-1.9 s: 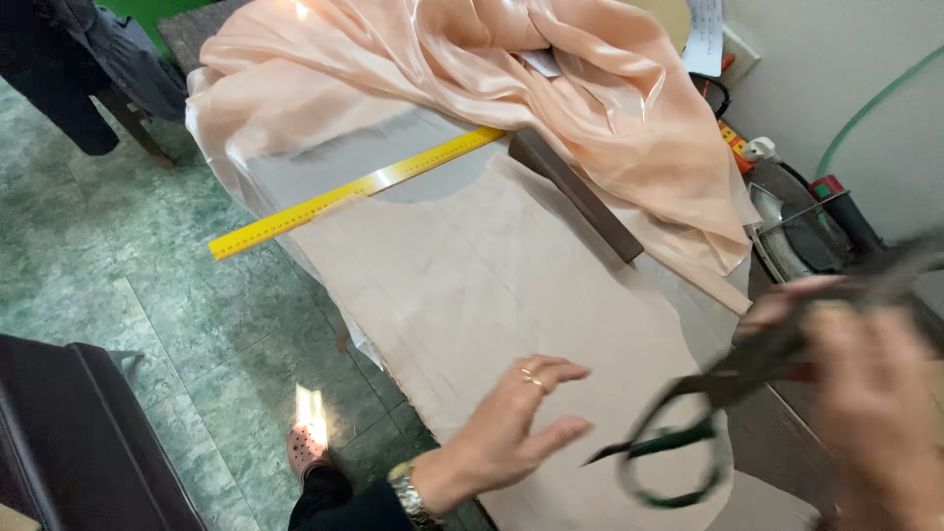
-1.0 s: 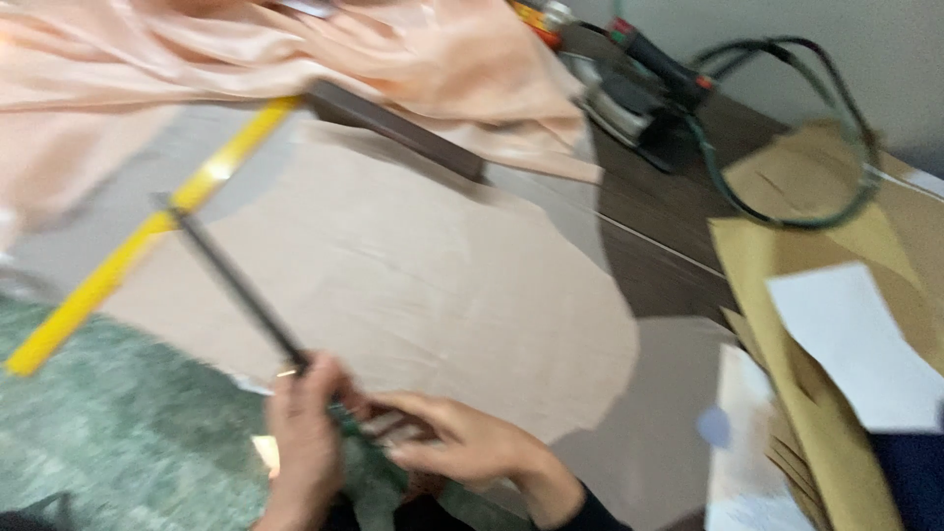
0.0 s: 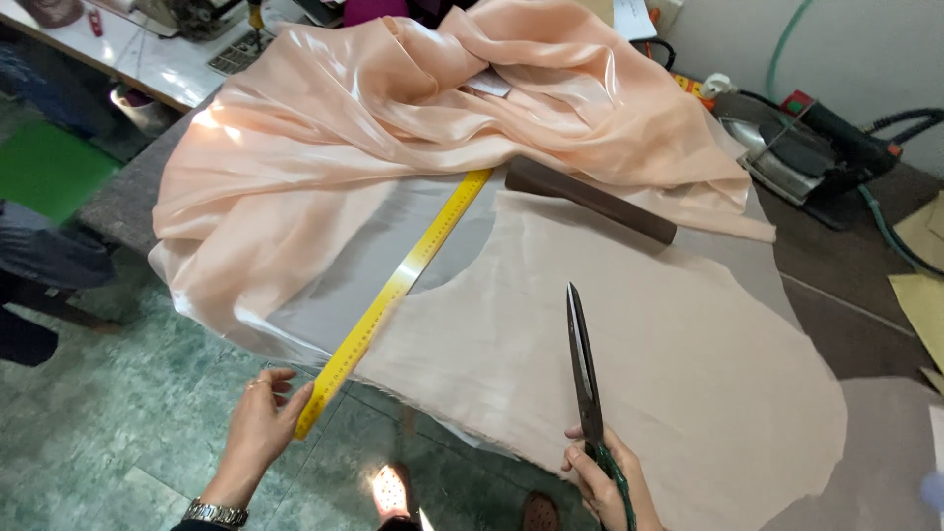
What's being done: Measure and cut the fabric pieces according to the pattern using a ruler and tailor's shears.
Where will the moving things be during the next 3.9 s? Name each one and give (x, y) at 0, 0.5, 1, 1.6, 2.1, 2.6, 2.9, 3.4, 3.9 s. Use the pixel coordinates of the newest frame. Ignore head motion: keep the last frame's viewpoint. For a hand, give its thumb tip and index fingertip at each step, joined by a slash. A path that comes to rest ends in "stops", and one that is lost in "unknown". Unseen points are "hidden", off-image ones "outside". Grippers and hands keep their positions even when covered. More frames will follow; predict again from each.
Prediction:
tailor's shears with green handles: (592, 420) (557, 459) (559, 490) (566, 501) (563, 491) (568, 484) (571, 488) (620, 513) outside
cut peach fabric pattern piece: (597, 347) (597, 347) (597, 347) (597, 347) (596, 348) (591, 347) (584, 348) (566, 339) (573, 337)
left hand: (311, 385)/(295, 377) (322, 386)/(330, 387) (296, 355)/(287, 340) (362, 357)/(350, 360) (377, 337)/(361, 333) (371, 324)/(366, 332) (370, 320)/(365, 328) (375, 320)/(366, 320) (384, 309)/(383, 299)
right hand: (572, 440)/(566, 433) (534, 469)/(530, 466) (535, 504)/(532, 497) (542, 506)/(539, 502) (538, 501)/(535, 508) (543, 499)/(542, 494) (547, 500)/(545, 495) (596, 524)/(600, 515) outside

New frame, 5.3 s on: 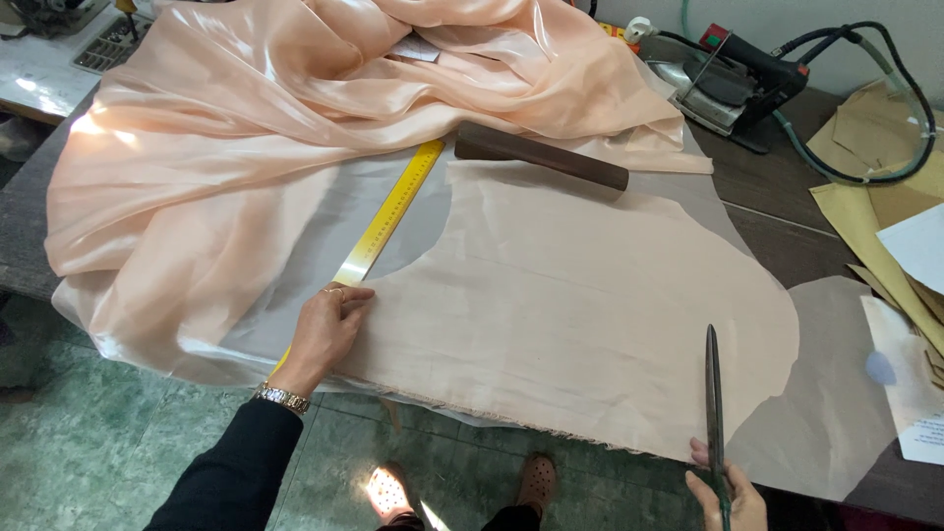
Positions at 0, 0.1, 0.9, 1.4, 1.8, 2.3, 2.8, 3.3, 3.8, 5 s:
tailor's shears with green handles: (715, 450) (715, 448) (721, 445) (709, 447) (680, 432) (680, 441) (682, 435) (682, 441) (676, 441) (672, 440)
cut peach fabric pattern piece: (568, 310) (569, 308) (587, 308) (571, 304) (568, 300) (564, 303) (560, 299) (572, 306) (570, 304) (570, 299)
left hand: (359, 305)/(372, 294) (355, 307)/(370, 293) (433, 255)/(439, 248) (341, 297)/(341, 296) (324, 339)/(317, 341) (343, 349)/(327, 350) (347, 342)/(337, 351) (358, 336)/(339, 333) (353, 302)/(349, 309) (332, 370)/(336, 361)
right hand: (687, 472)/(690, 462) (687, 470)/(690, 460) (693, 467)/(695, 454) (684, 462)/(684, 448) (657, 451)/(655, 435) (658, 463)/(656, 445) (663, 456)/(660, 443) (663, 467)/(663, 448) (654, 466)/(652, 448) (649, 461)/(648, 441)

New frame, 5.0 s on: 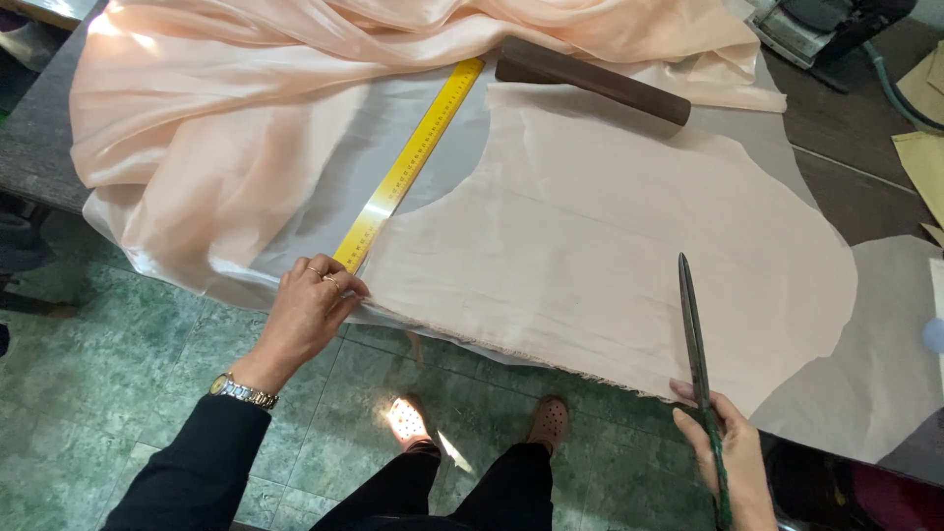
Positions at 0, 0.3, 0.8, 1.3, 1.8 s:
tailor's shears with green handles: (701, 391) (706, 397) (721, 397) (723, 401) (674, 406)
cut peach fabric pattern piece: (605, 243) (605, 244) (604, 239) (634, 241) (634, 232)
left hand: (358, 300)/(362, 292) (350, 295)/(357, 292) (354, 296)/(358, 290) (414, 202)/(409, 211) (437, 176)/(439, 167)
right hand: (675, 408)/(675, 390) (680, 413)/(679, 394) (693, 408)/(694, 389) (694, 417)/(687, 399) (666, 437)/(670, 436)

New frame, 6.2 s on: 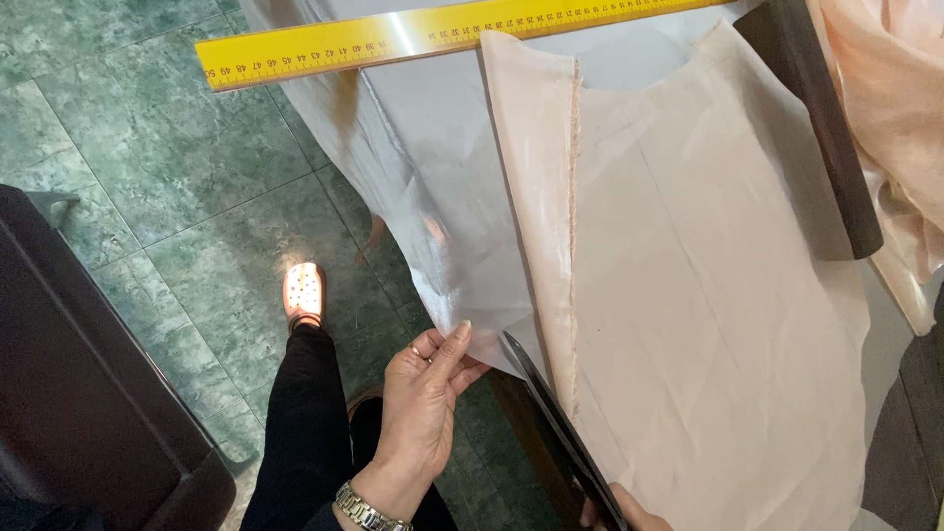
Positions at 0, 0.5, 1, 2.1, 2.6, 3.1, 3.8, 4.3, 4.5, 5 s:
tailor's shears with green handles: hidden (579, 453) (575, 446) (572, 441) (564, 428) (561, 420) (554, 399) stops
left hand: (467, 329)/(454, 349) (466, 328)/(456, 344) (465, 326)/(457, 345) (464, 325)/(459, 345) (467, 326)/(464, 344) (467, 327)/(465, 343) (471, 332)/(471, 346) (471, 331)/(472, 342) stops

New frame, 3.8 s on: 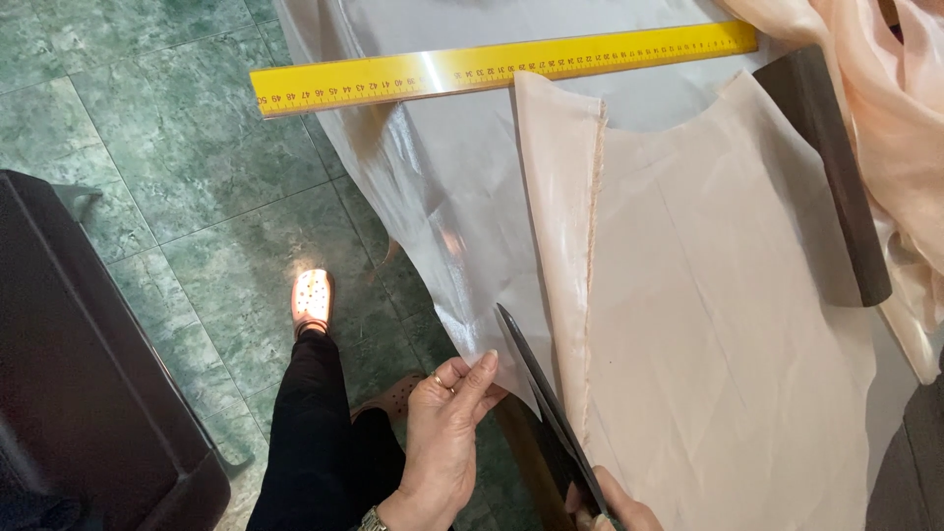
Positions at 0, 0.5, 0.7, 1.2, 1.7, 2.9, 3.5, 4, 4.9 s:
tailor's shears with green handles: (563, 428) (559, 426) (559, 427) (561, 424) (559, 433) (573, 475) (569, 476) (566, 471) (560, 467)
large sheer peach satin fabric: (460, 174) (462, 177) (462, 178) (465, 178) (461, 181) (458, 152) stops
left hand: (491, 359)/(490, 373) (492, 358)/(491, 369) (491, 360)/(491, 368) (493, 358)/(494, 366) (491, 357)/(483, 378) (478, 357)/(464, 379) (478, 365)/(467, 382) (480, 362)/(470, 378) (475, 362)/(464, 384)
right hand: (584, 499)/(571, 508) (587, 509)/(567, 507) (588, 509)/(567, 507) (580, 502)/(566, 503) (576, 499)/(552, 495) (570, 509)/(540, 465) (575, 526)/(545, 515) (573, 517)/(541, 507) (558, 502)/(539, 501)

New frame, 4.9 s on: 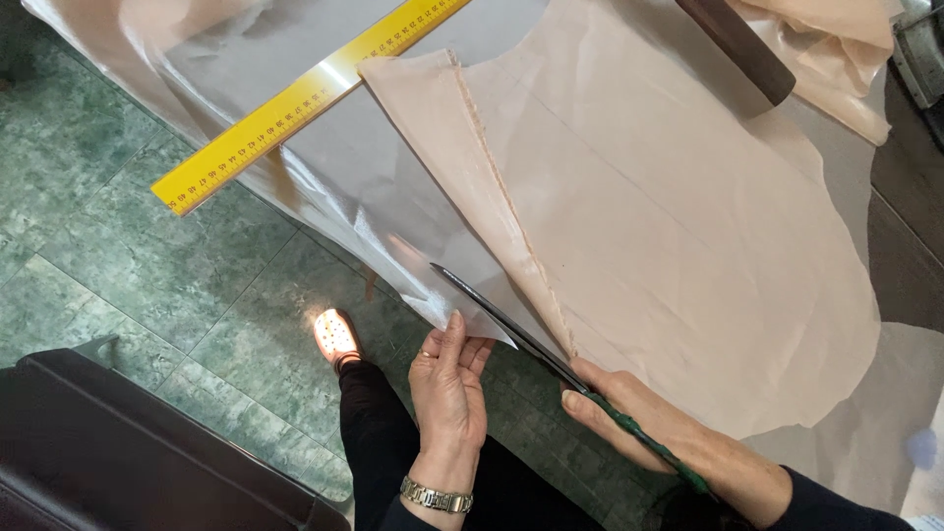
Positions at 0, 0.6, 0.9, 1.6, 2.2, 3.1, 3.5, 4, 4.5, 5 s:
tailor's shears with green handles: (558, 369) (539, 350) (536, 344) (529, 335) (524, 328) (543, 342) (592, 317) (531, 127) (457, 28) (439, 31)
cut peach fabric pattern piece: (656, 214) (656, 214) (656, 214) (656, 214) (656, 214) (656, 214) (656, 214) (656, 214) (655, 213) (640, 177)
large sheer peach satin fabric: (347, 155) (348, 147) (346, 144) (344, 143) (346, 143) outside outside outside outside outside
left hand: (454, 320)/(454, 341) (459, 318)/(456, 340) (461, 317)/(462, 333) (463, 315)/(465, 329) (465, 314)/(466, 330) (421, 323)/(420, 331) (341, 288)/(327, 297) (309, 233)/(309, 244) (330, 201)/(324, 218) (323, 201)/(314, 216)
right hand: (562, 395)/(556, 403) (551, 380)/(557, 397) (543, 369)/(552, 387) (533, 355)/(547, 374) (525, 348)/(543, 363) (552, 363)/(532, 343) (570, 339)/(573, 351) (498, 144)/(509, 148) (451, 73)/(466, 65) (406, 84)/(425, 81)

